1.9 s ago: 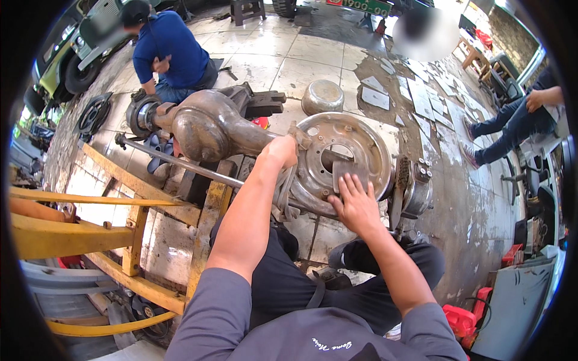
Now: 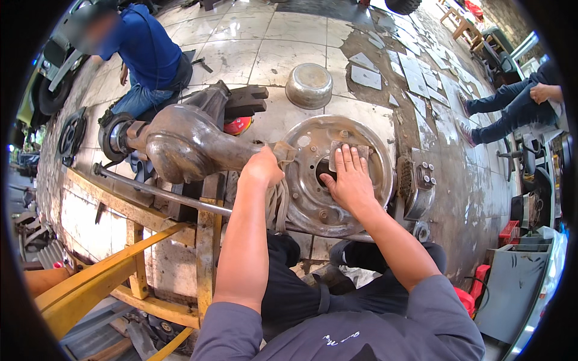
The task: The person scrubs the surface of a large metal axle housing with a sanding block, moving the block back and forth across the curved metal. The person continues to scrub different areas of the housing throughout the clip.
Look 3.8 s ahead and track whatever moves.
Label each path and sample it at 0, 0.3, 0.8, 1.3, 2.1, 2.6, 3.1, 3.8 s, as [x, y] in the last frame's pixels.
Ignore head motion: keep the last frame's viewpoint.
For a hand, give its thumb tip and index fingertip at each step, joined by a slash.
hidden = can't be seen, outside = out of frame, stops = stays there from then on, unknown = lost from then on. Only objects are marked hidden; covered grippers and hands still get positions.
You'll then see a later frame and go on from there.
brown sandpaper piece: [349, 153] [347, 154] [333, 151] [323, 134] [320, 141] [319, 134] [321, 145] [325, 137]
right hand: [324, 171]/[341, 147] [319, 169]/[337, 143] [307, 170]/[324, 143] [298, 160]/[318, 132] [296, 156]/[312, 135] [295, 154]/[311, 131] [296, 161]/[314, 137] [298, 160]/[320, 133]

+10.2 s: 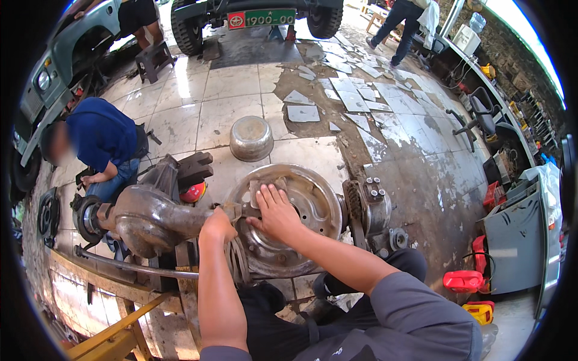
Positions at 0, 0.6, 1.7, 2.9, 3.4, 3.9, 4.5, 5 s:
brown sandpaper piece: [267, 191] [267, 186] hidden [266, 190] [268, 190] [270, 191] [291, 176] [269, 185]

